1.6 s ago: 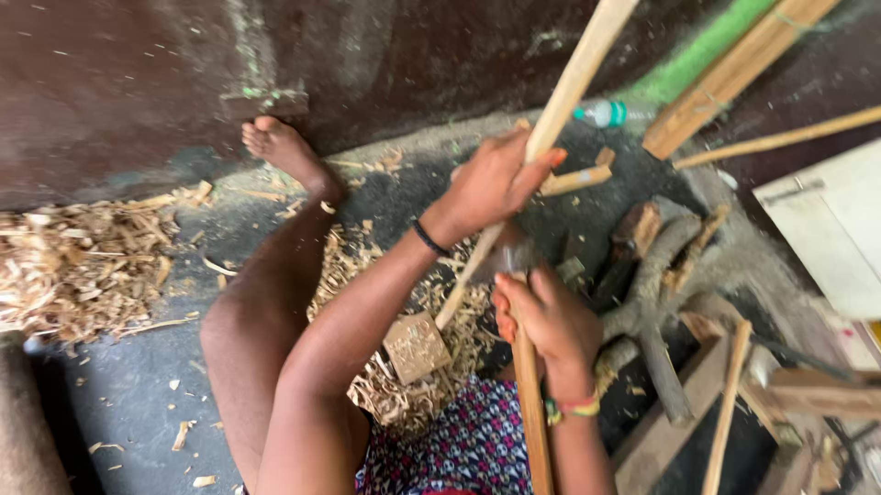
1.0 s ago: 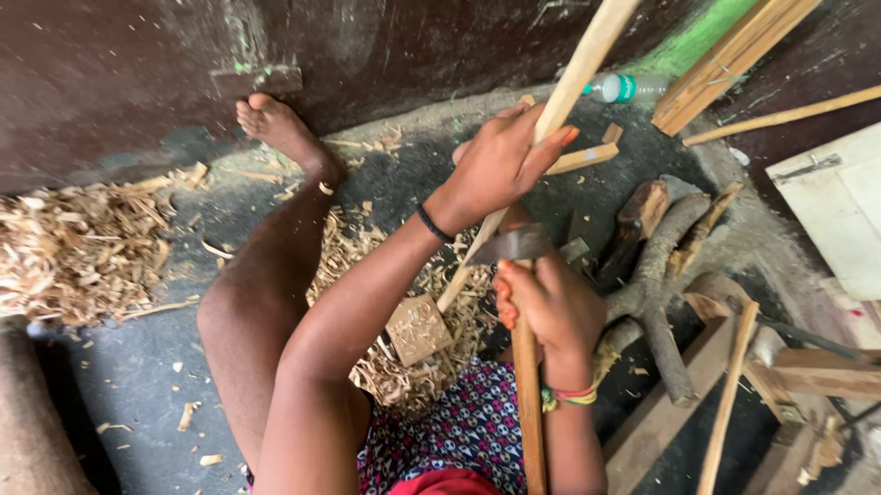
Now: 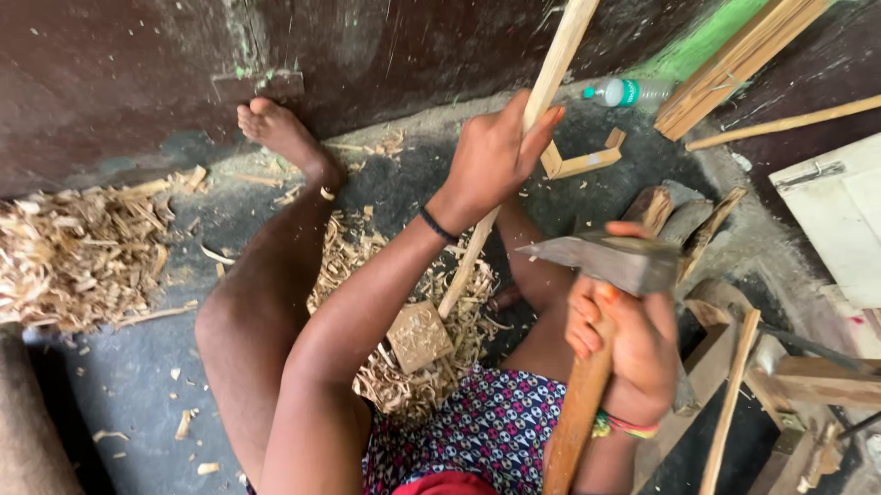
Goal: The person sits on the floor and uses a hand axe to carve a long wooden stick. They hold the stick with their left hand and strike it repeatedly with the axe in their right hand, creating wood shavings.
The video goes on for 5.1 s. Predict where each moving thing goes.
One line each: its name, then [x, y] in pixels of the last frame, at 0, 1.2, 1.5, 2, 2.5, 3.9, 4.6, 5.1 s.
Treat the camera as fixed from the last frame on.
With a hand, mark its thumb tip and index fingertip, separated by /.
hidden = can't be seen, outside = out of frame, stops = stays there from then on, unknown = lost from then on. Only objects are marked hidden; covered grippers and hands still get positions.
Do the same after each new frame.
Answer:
long pale wooden stick: [538, 107] [529, 118] [534, 120] [544, 131] [522, 122] [498, 120] [501, 118] [511, 117]
hand axe with wooden handle: [592, 364] [518, 350] [600, 354] [535, 354] [511, 354] [511, 356] [521, 351] [507, 358]
left hand: [562, 115]/[544, 104] [552, 120]/[548, 129] [559, 122]/[557, 127] [564, 135]/[557, 147] [555, 136]/[546, 149] [519, 125]/[504, 142] [516, 129]/[509, 143] [529, 135]/[515, 144]
right hand: [610, 286]/[614, 228] [501, 268]/[501, 250] [614, 264]/[631, 212] [519, 275]/[524, 240] [488, 270]/[488, 252] [484, 286]/[486, 258] [495, 276]/[495, 245] [473, 294]/[472, 267]

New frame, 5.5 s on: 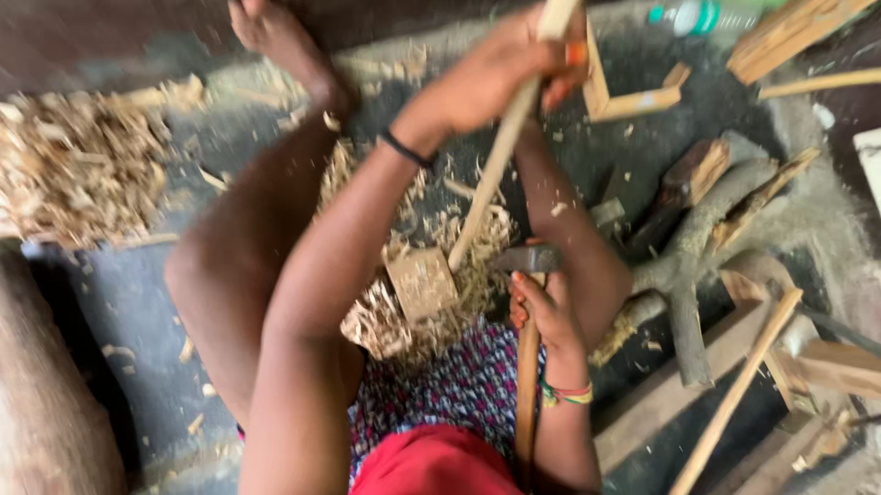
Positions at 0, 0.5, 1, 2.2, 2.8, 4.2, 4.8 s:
long pale wooden stick: [523, 102] [477, 58] [463, 36] [359, 63] [346, 68] [350, 59] outside
hand axe with wooden handle: [529, 346] [467, 347] [474, 345] [472, 323] [479, 334] [489, 256] [443, 187]
left hand: [566, 54]/[562, 61] [502, 49]/[504, 55] [488, 24]/[497, 23] outside outside outside outside
right hand: [517, 275]/[524, 249] [425, 282]/[434, 262] [438, 278]/[444, 265] [437, 266]/[443, 264] [443, 288]/[450, 252] [457, 181]/[463, 138] [408, 106]/[414, 67]

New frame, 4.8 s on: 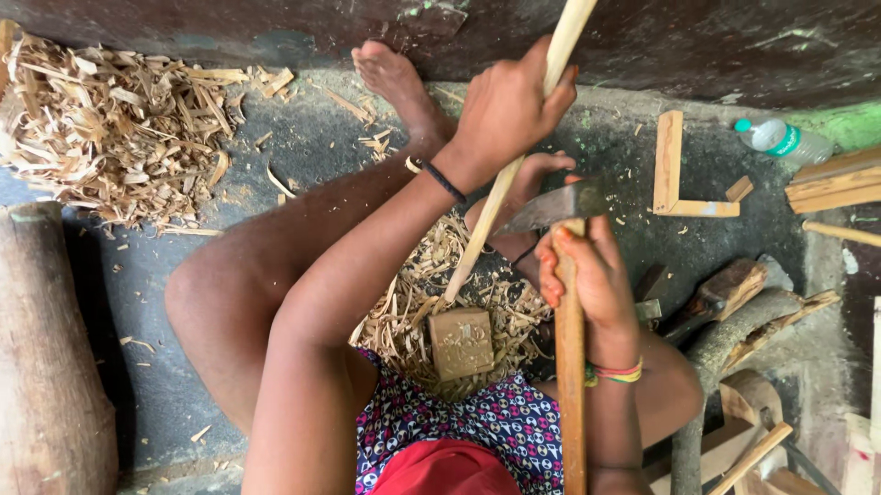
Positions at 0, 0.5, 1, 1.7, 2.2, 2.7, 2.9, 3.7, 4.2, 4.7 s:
long pale wooden stick: [551, 83] [524, 132] [530, 128] [526, 130] [517, 139] [519, 141] [521, 142] [523, 128] [529, 122] [514, 134]
hand axe with wooden handle: [571, 323] [572, 306] [633, 312] [573, 319] [584, 326] [582, 313] [526, 338] [564, 317] [594, 293] [578, 318]
left hand: [571, 74]/[555, 56] [568, 82]/[553, 59] [567, 77]/[559, 45] [568, 80]/[559, 49] [562, 79]/[552, 56] [564, 81]/[554, 60] [565, 81]/[558, 57] [576, 63]/[573, 32] [577, 74]/[578, 47] [567, 68]/[562, 58]
right hand: [562, 232]/[571, 183] [574, 214]/[587, 168] [664, 230]/[683, 167] [592, 227]/[595, 174] [603, 234]/[613, 182] [598, 226]/[612, 179] [513, 243]/[515, 225] [577, 228]/[594, 178] [612, 229]/[637, 164] [586, 229]/[606, 181]

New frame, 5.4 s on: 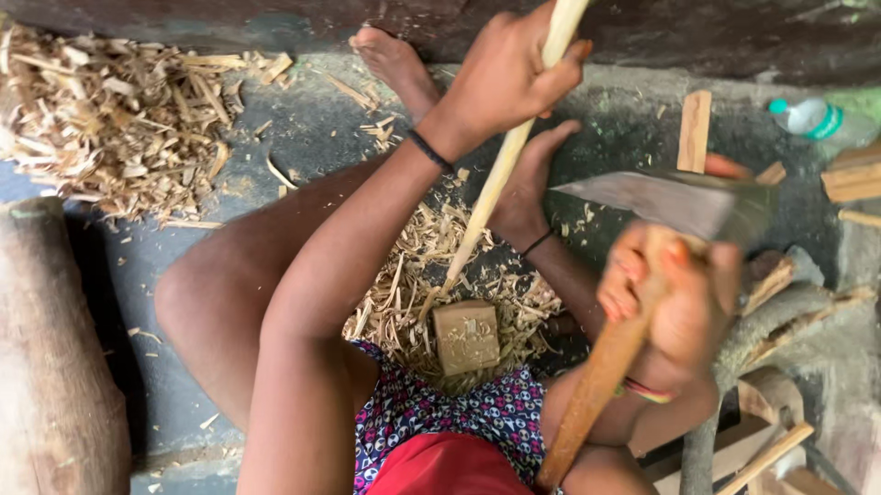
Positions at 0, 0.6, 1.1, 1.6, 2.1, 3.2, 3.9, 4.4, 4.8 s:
hand axe with wooden handle: [622, 334] [604, 337] [546, 332] [511, 343] [577, 343] [568, 328] [578, 335] [517, 341] [568, 344]
right hand: [680, 244]/[710, 177] [631, 239]/[653, 176] [546, 231]/[557, 190] [492, 248]/[500, 225] [595, 257]/[605, 198] [569, 222]/[582, 194] [596, 242]/[611, 190] [502, 254]/[499, 249] [573, 247]/[562, 224]

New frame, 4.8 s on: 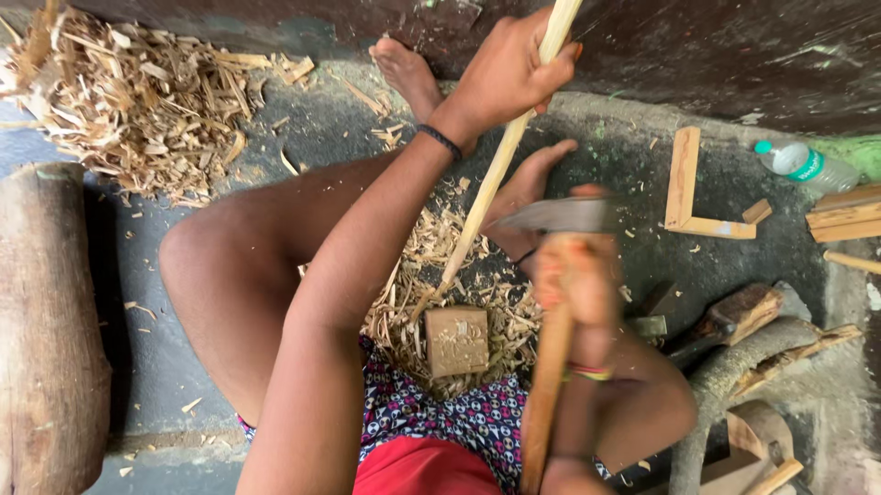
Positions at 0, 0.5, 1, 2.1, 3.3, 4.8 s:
long pale wooden stick: [515, 129] [520, 125] [517, 131] [519, 129] [505, 148] [522, 131]
hand axe with wooden handle: [556, 333] [590, 326] [528, 331] [494, 346] [505, 407] [639, 278]
left hand: [574, 53]/[573, 45] [573, 57]/[563, 54] [573, 57]/[566, 58] [573, 51]/[574, 45] [568, 51]/[552, 42] [587, 63]/[585, 12]
right hand: [564, 238]/[556, 220] [627, 245]/[645, 187] [519, 240]/[530, 219] [476, 259]/[482, 255] [482, 356]/[488, 317] [690, 190]/[681, 152]

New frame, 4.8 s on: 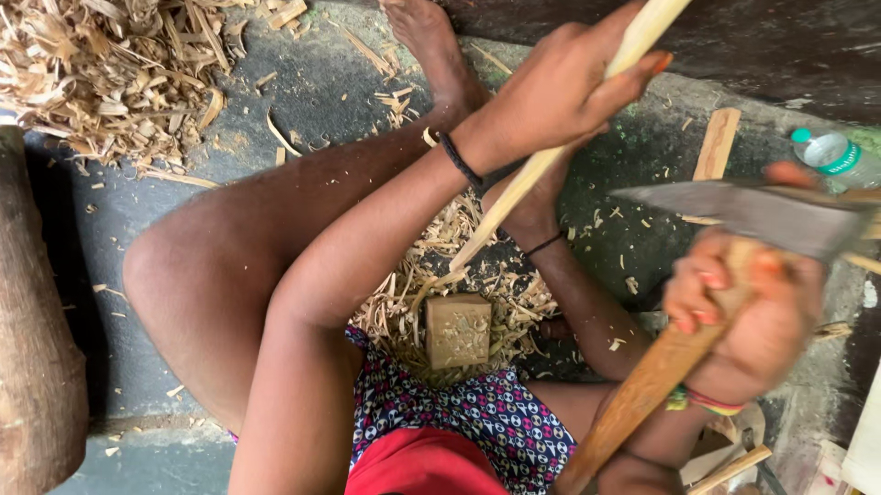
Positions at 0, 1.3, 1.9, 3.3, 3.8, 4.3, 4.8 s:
long pale wooden stick: [562, 144] [553, 148] [550, 149] [548, 149] [544, 156] [553, 147] [544, 151]
hand axe with wooden handle: [684, 341] [651, 357] [635, 354] [647, 356] [577, 359] [556, 353] [571, 347]
left hand: [656, 71]/[666, 4] [646, 64]/[644, 11] [642, 61]/[639, 15] [641, 56]/outside [639, 54]/[632, 11] [640, 54]/[633, 5] [631, 60]/[636, 11]
right hand: [766, 255]/[755, 199] [727, 255]/[719, 177] [670, 239]/[677, 174] [701, 240]/[703, 166] [581, 248]/[584, 220] [545, 240]/[543, 232] [557, 220]/[561, 240]

